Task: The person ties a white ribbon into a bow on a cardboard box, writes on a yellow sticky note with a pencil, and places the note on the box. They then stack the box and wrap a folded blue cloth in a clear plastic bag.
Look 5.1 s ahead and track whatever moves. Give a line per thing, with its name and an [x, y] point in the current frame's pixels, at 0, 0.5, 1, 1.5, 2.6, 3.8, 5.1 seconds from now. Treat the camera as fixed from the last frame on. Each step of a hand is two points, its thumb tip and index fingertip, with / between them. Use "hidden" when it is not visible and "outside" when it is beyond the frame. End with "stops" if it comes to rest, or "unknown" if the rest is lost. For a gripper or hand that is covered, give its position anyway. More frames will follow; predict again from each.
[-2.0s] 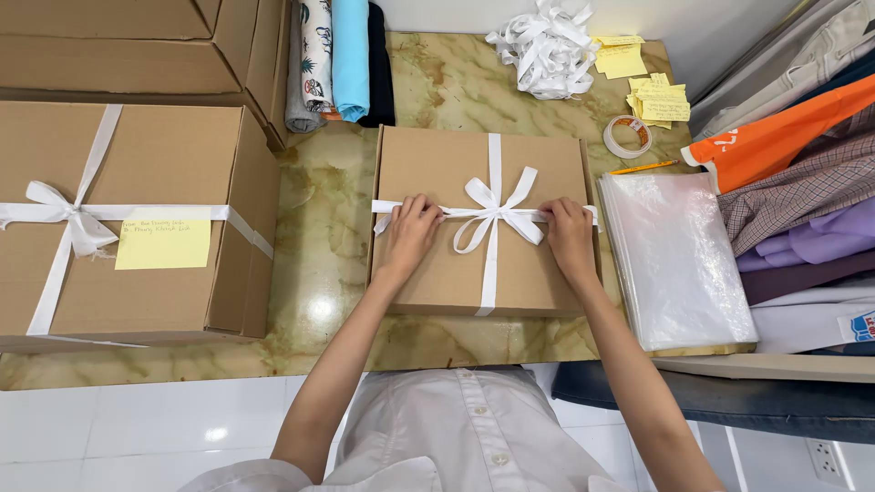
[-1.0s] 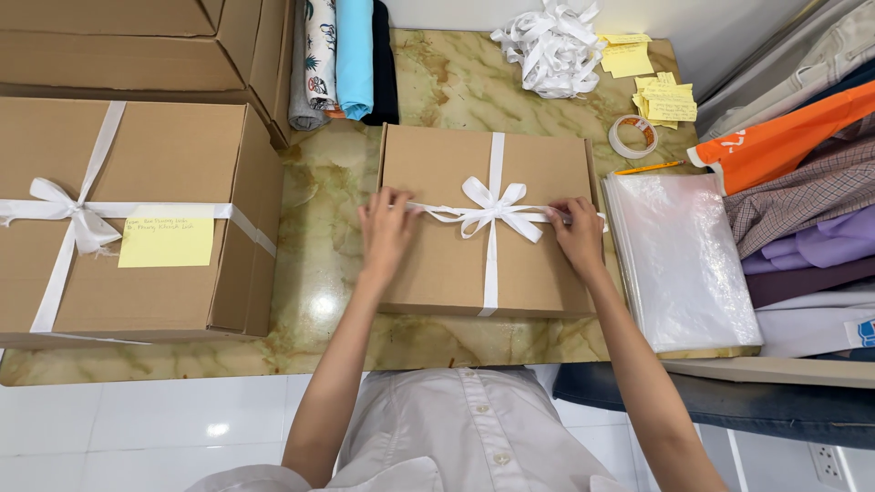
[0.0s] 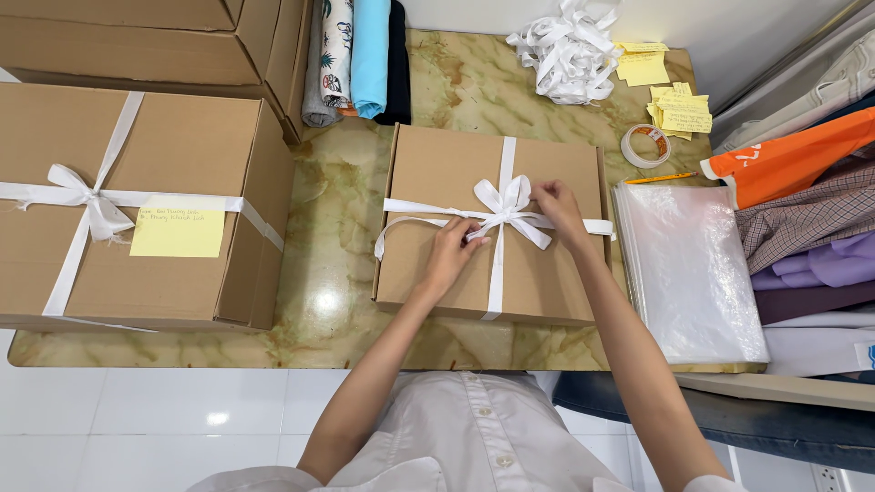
left hand: [487, 241]/[480, 232] [465, 223]/[465, 207] [459, 226]/[456, 225] [473, 228]/[463, 219] [484, 231]/[483, 226] [508, 177]/[509, 191] [500, 237]/[481, 225]
right hand: [527, 194]/[532, 190] [541, 205]/[540, 198] [544, 221]/[540, 216] [546, 199]/[545, 198] [512, 201]/[511, 191] [519, 191]/[523, 184] [511, 199]/[517, 205]

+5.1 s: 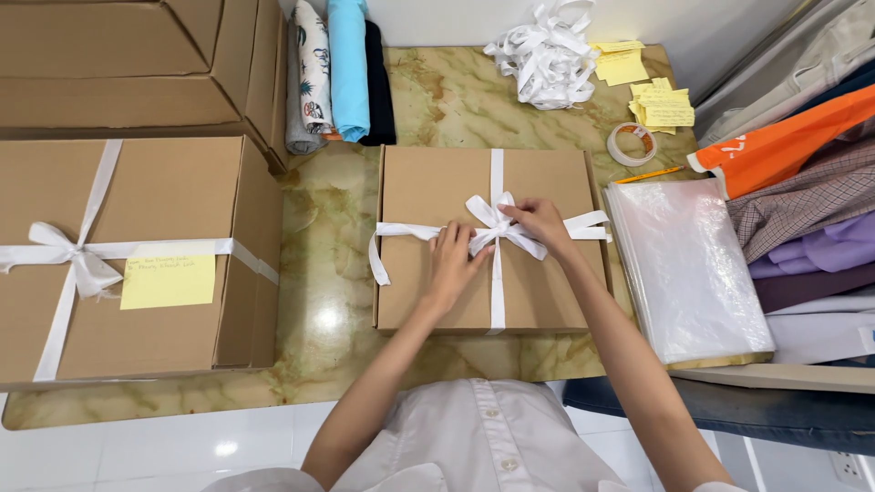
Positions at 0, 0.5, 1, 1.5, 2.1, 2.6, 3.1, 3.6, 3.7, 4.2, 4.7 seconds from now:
left hand: [494, 249]/[474, 239] [478, 257]/[474, 256] [467, 267]/[461, 266] [455, 273]/[452, 268] [448, 250]/[452, 240] [416, 247]/[415, 251] [389, 243]/[389, 247] [383, 243]/[382, 245] [380, 243]/[378, 244] [481, 230]/[478, 248] [481, 240]/[486, 251]
right hand: [502, 210]/[508, 214] [499, 214]/[507, 208] [504, 214]/[512, 208] [515, 205]/[523, 202] [521, 237]/[522, 222] [544, 227]/[541, 227] [558, 218]/[557, 219] [585, 223]/[589, 224] [584, 223]/[588, 221] [497, 209]/[513, 220] [510, 215]/[520, 213]

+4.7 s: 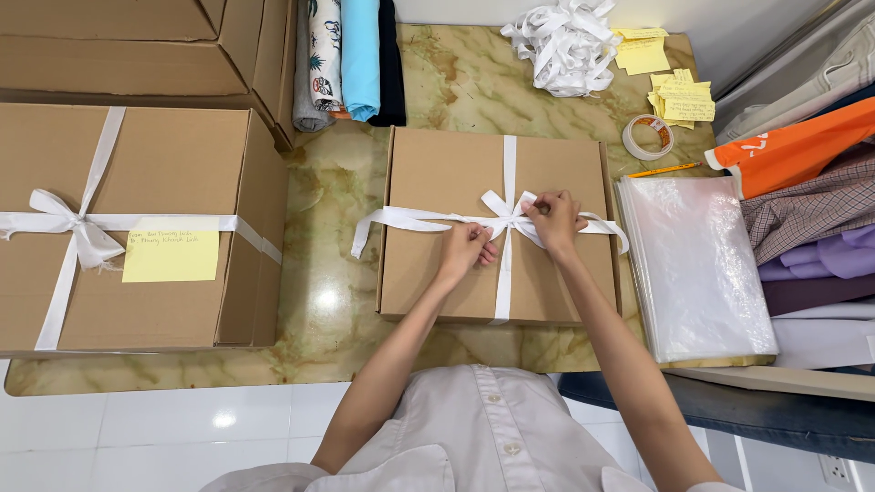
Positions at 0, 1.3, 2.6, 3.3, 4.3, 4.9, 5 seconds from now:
left hand: [492, 230]/[496, 241] [493, 209]/[488, 208] [484, 182]/[486, 184] [459, 239]/[452, 234] [457, 222]/[488, 236] [472, 218]/[472, 233] [478, 202]/[478, 214]
right hand: [522, 205]/[532, 204] [527, 231]/[534, 220] [526, 244]/[536, 253] [552, 247]/[559, 236] [575, 233]/[543, 254] [568, 235]/[570, 247] [586, 212]/[583, 222]

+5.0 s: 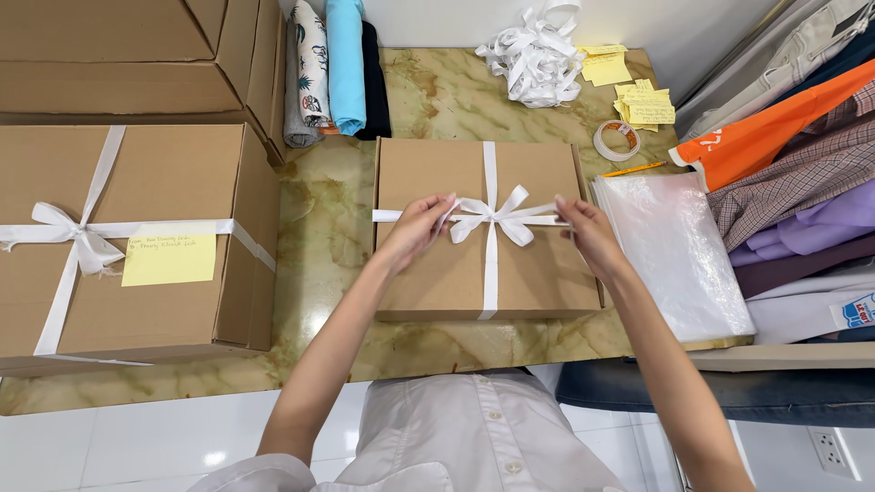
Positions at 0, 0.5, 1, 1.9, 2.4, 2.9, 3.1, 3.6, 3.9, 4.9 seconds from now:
left hand: [457, 195]/[458, 207] [464, 173]/[467, 184] [479, 190]/[484, 175] [495, 189]/[487, 189] [485, 205]/[483, 192] [481, 200]/[482, 193] [475, 182]/[482, 193] [487, 187]/[486, 180] [482, 182]/[481, 178] [455, 228]/[451, 219]
right hand: [557, 201]/[555, 210] [543, 180]/[540, 194] [509, 190]/[503, 182] [491, 195]/[485, 184] [499, 182]/[495, 181] [509, 206]/[499, 207] [506, 209]/[496, 206] [491, 236]/[485, 234] [491, 245]/[490, 246] [520, 243]/[526, 238]

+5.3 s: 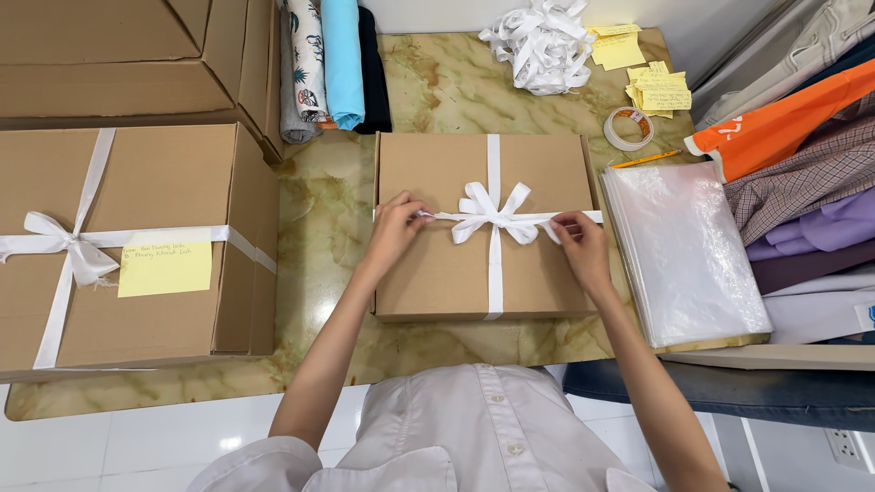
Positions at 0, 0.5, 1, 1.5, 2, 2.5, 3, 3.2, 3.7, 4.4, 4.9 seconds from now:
left hand: [430, 221]/[431, 217] [402, 216]/[417, 208] [482, 226]/[489, 226] [454, 208]/[453, 208] [494, 234]/[503, 227] [492, 233]/[502, 227] [493, 231]/[502, 225] [497, 230]/[503, 224] [501, 223]/[499, 224] [501, 223]/[497, 224] [489, 203]/[486, 199]
right hand: [552, 225]/[554, 221] [562, 215]/[558, 207] [552, 236]/[546, 227] [517, 244]/[520, 238] [546, 233]/[546, 220] [564, 235]/[567, 222] [554, 250]/[551, 247] [530, 252]/[533, 242] [527, 247]/[531, 244] [509, 255]/[513, 255] [510, 249]/[512, 248]

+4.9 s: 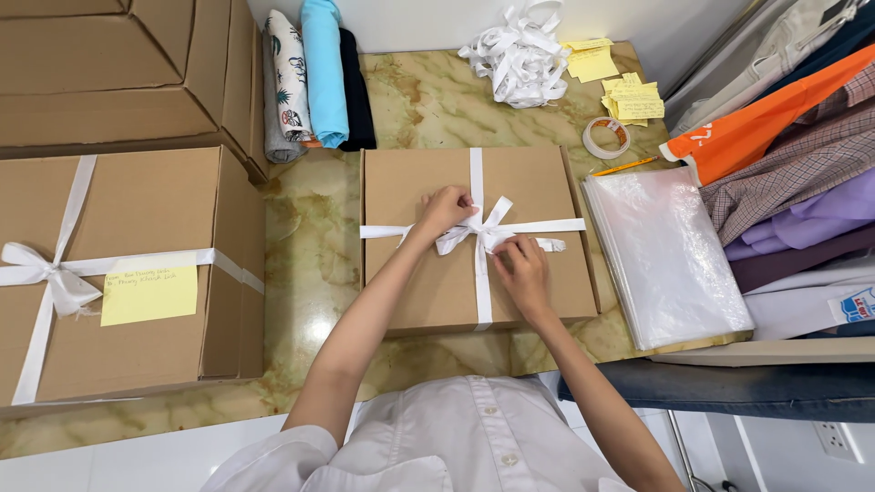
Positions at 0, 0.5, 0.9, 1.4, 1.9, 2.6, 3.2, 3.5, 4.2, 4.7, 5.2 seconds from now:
left hand: [474, 212]/[472, 208] [464, 192]/[460, 194] [460, 189]/[454, 190] [456, 224]/[454, 220] [434, 200]/[434, 203] [448, 195]/[445, 189] [502, 258]/[485, 266] [494, 258]/[487, 262] [492, 206]/[488, 195] [448, 208]/[448, 203] [408, 194]/[404, 191]
right hand: [496, 257]/[498, 255] [501, 259]/[499, 264] [497, 263]/[499, 257] [518, 252]/[526, 246] [512, 293]/[517, 284] [505, 265]/[511, 257] [498, 243]/[498, 237] [500, 241]/[499, 236] [494, 253]/[494, 247] [464, 259]/[459, 252] [459, 264]/[461, 262]

